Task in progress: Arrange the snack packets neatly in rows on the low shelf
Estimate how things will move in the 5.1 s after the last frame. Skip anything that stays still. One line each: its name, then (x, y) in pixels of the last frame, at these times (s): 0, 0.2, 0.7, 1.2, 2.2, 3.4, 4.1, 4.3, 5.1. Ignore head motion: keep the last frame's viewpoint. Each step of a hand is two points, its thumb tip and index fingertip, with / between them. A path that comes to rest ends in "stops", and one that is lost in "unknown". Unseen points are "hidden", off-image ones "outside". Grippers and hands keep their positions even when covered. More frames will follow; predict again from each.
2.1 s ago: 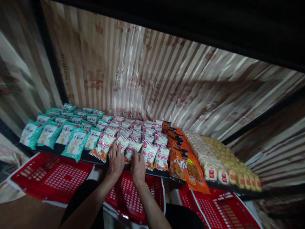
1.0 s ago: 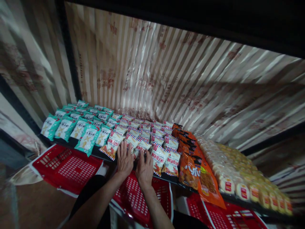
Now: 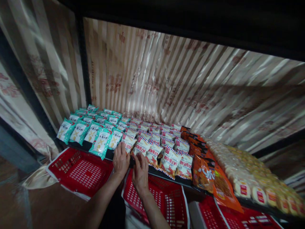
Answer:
left hand: (127, 152)/(124, 142) (128, 150)/(123, 140) (129, 149)/(124, 140) (127, 151)/(124, 142) (121, 155)/(124, 147) (111, 162)/(117, 151) (101, 152)/(99, 140) (100, 152)/(99, 141) (93, 147)/(95, 139)
right hand: (138, 167)/(134, 155) (136, 165)/(133, 154) (137, 163)/(134, 153) (138, 163)/(134, 153) (130, 161)/(127, 152) (121, 168)/(120, 154) (116, 162)/(118, 151) (115, 161)/(117, 151) (105, 149)/(109, 144)

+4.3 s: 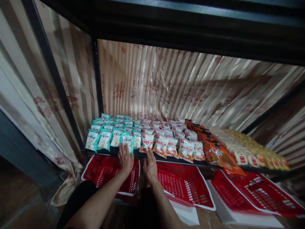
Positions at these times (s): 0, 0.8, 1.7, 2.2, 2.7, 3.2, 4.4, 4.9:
left hand: (130, 154)/(127, 144) (122, 151)/(121, 144) (121, 149)/(121, 141) (120, 149)/(123, 143) (120, 151)/(123, 146) (120, 152)/(123, 148) (104, 144)/(103, 136) (105, 142)/(104, 134)
right hand: (146, 158)/(146, 150) (133, 151)/(134, 146) (131, 149)/(131, 144) (133, 150)/(130, 147) (131, 150)/(129, 148) (130, 150)/(128, 149) (117, 148)/(115, 140) (116, 146)/(115, 138)

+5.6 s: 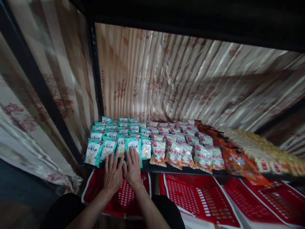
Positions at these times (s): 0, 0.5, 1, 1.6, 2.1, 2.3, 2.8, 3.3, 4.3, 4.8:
left hand: (120, 166)/(123, 156) (129, 179)/(131, 167) (128, 199)/(134, 186) (146, 183)/(150, 170) (155, 168)/(157, 156) (156, 166)/(158, 155) (157, 165)/(158, 154) (159, 170)/(160, 159) (160, 174)/(166, 162) (159, 174)/(165, 160)
right hand: (126, 162)/(126, 151) (131, 172)/(130, 160) (137, 192)/(133, 179) (162, 169)/(162, 160) (165, 162)/(165, 154) (167, 161)/(166, 153) (167, 162)/(165, 154) (167, 164)/(166, 154) (173, 158)/(182, 151) (174, 158)/(180, 150)

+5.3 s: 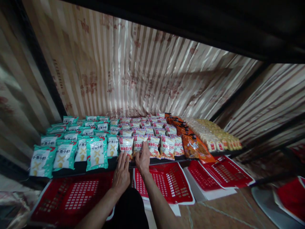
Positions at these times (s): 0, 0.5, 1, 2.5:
right hand: (139, 152)/(144, 142) (145, 150)/(151, 143) (150, 150)/(155, 142) (161, 151)/(163, 145)

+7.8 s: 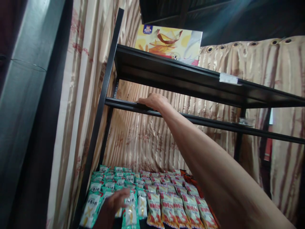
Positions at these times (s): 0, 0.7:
left hand: (126, 182)/(131, 177) (138, 105)/(147, 106)
right hand: (139, 100)/(148, 103) (147, 105)/(157, 103)

